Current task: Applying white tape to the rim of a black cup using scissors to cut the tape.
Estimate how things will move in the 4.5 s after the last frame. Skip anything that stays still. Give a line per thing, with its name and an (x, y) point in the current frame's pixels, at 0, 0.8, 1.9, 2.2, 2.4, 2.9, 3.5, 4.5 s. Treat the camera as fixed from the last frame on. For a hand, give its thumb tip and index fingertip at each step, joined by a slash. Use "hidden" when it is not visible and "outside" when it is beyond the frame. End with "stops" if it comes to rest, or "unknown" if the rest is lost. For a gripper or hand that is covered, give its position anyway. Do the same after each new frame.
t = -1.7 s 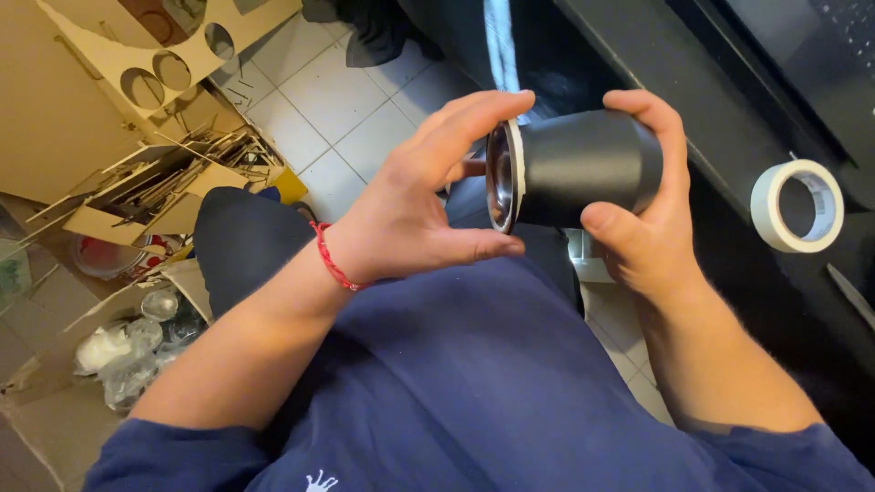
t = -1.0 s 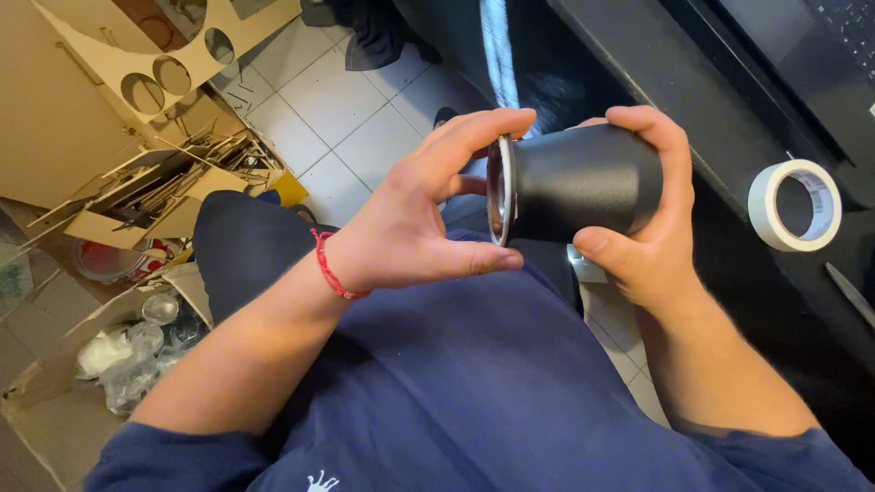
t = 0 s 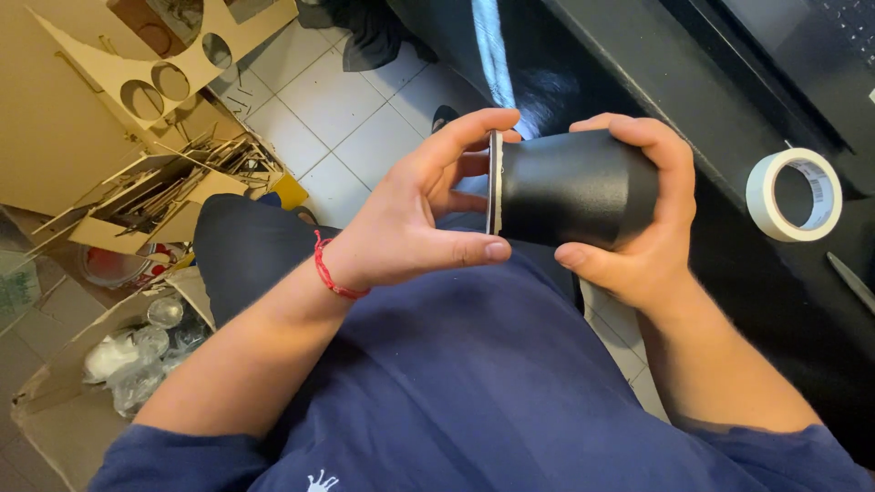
black cup with steel interior: (574, 187) (575, 191) (564, 207) (657, 151) (713, 127) (777, 74) (734, 75) (732, 46)
thin wooden ring: (494, 184) (493, 188) (506, 226) (490, 155) (536, 118) (622, 62) (632, 34) (634, 16)
left hand: (507, 252)/(516, 121) (508, 263)/(514, 120) (494, 266)/(513, 196) (493, 218)/(497, 94) (534, 174)/(555, 72) (599, 99)/(647, 40) (615, 80)/(653, 17) (613, 64)/outside
right hand: (560, 251)/(619, 130) (559, 252)/(615, 133) (592, 221)/(559, 155) (711, 164)/(628, 145) (734, 189)/(696, 117) (720, 140)/(764, 86) (678, 126)/(745, 71) (659, 99)/(750, 59)

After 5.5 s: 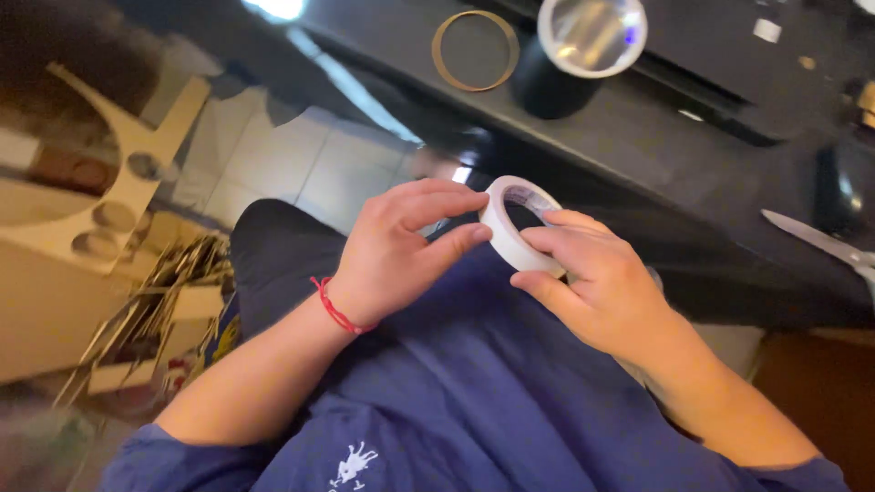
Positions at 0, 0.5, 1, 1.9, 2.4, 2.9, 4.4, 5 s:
roll of white tape: (526, 227) (470, 230) (497, 239) (676, 152) stops
grey and red scissors: (837, 249) (837, 249) (837, 249) outside hidden hidden (388, 285) (387, 285)
strip of white tape: hidden (374, 243) (390, 240) (420, 236) (392, 192) (300, 224) (204, 280) (212, 286)
left hand: (490, 232)/(487, 203) (286, 232)/(289, 247) (447, 276)/(420, 273) (416, 240)/(387, 131) (383, 208)/(324, 86) (295, 247)/(183, 120) (175, 273)/(113, 260) (181, 277)/(126, 261)
right hand: (519, 279)/(521, 242) (475, 245)/(459, 225) (463, 265)/(482, 280) (750, 218)/(766, 181) unknown

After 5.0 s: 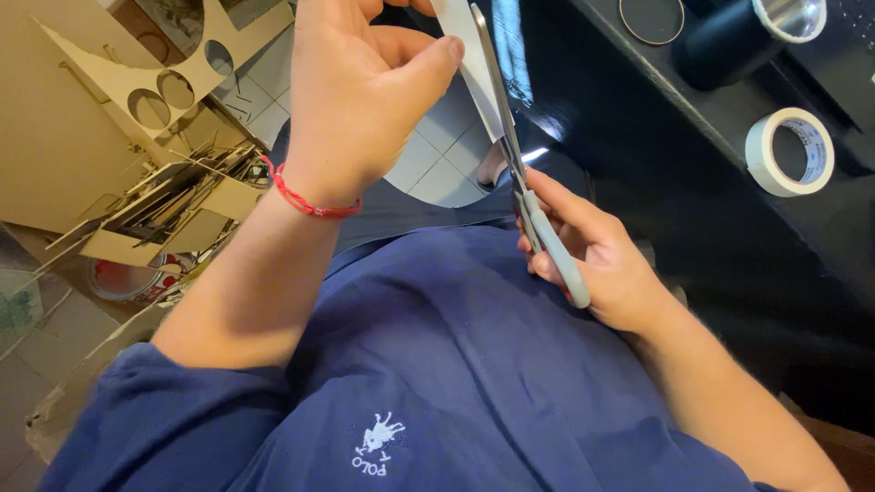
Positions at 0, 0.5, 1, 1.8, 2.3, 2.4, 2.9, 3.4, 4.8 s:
grey and red scissors: (521, 184) (516, 189) (518, 192) (518, 194) (520, 198) (558, 200) (602, 74) (717, 25) (553, 196)
strip of white tape: (473, 63) (472, 67) (475, 69) (478, 71) (454, 31) (434, 22) (501, 189) (486, 63) (476, 79)
left hand: (448, 44)/outside (437, 24)/(417, 2) (440, 25)/outside (440, 9)/outside outside outside (494, 153)/outside (466, 117)/(487, 103) (462, 75)/(462, 94)
right hand: (531, 263)/(520, 172) (526, 272)/(518, 186) (526, 266)/(516, 189) (521, 267)/(515, 194) (542, 284)/(523, 187) (578, 288)/(556, 198) (541, 140)/(563, 22) (563, 120)/outside (573, 281)/(543, 167)

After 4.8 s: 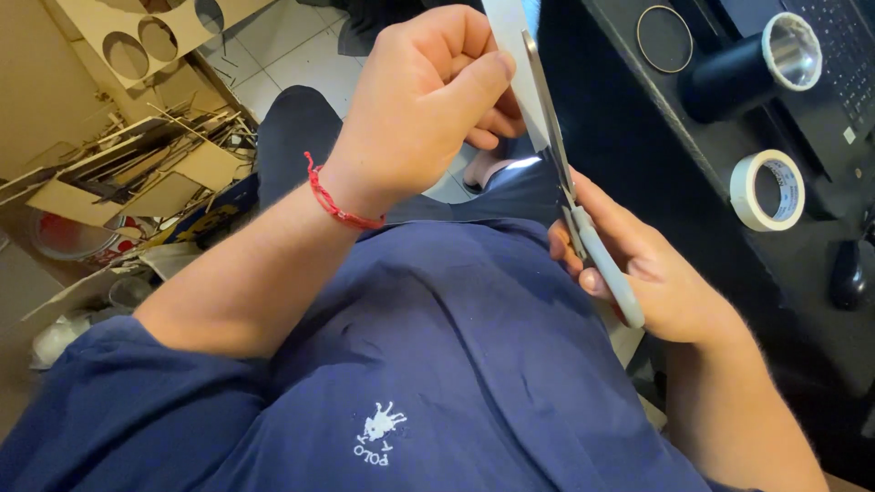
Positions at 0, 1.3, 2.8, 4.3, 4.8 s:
grey and red scissors: (569, 198) (557, 203) (856, 333) outside outside
strip of white tape: (521, 68) (517, 81) (499, 76) (643, 167) (821, 164)
narrow strip of white tape: hidden hidden (436, 128) (556, 149) (564, 34)
left hand: (508, 63)/(504, 82) outside/(474, 30) (494, 57)/(489, 54) (608, 133)/(642, 98) (588, 24)/outside
right hand: (581, 283)/(559, 169) (563, 284)/(555, 186) (856, 388)/(872, 332) (654, 187)/(651, 184) (761, 200)/(824, 163)

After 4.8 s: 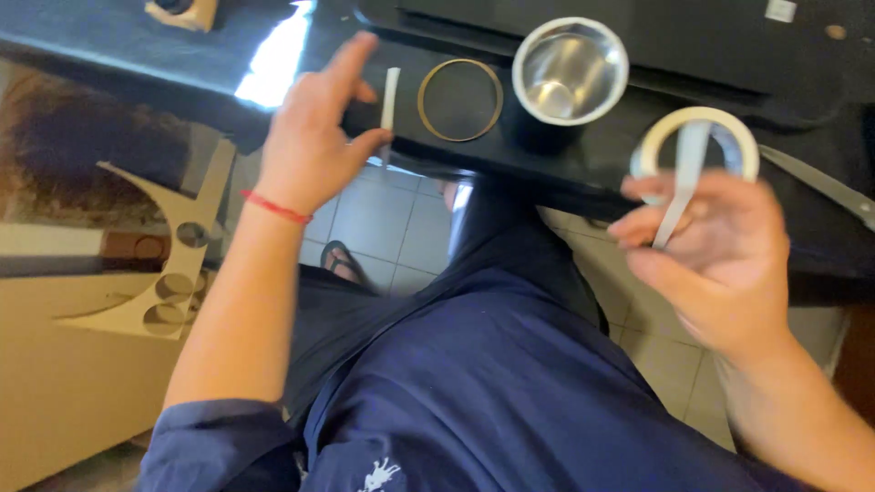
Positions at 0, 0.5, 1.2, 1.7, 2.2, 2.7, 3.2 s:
black cup with steel interior: (563, 82) (544, 83) (482, 341) (415, 391) (391, 397) (388, 397) (372, 387)
strip of white tape: (684, 184) (584, 55) (559, 183) (439, 307) (430, 350) (453, 373) (470, 375)
left hand: (385, 137)/(367, 42) (394, 178)/(375, 131) (443, 298)/(466, 292) (334, 370)/(379, 344) (333, 374)/(356, 386) (328, 388)/(345, 396) (309, 417)/(346, 417)
right hand: (638, 256)/(682, 190) (587, 131)/(599, 46) (562, 266)/(593, 118) (458, 358)/(479, 238) (462, 334)/(455, 250) (458, 367)/(452, 343) (480, 350)/(477, 356)

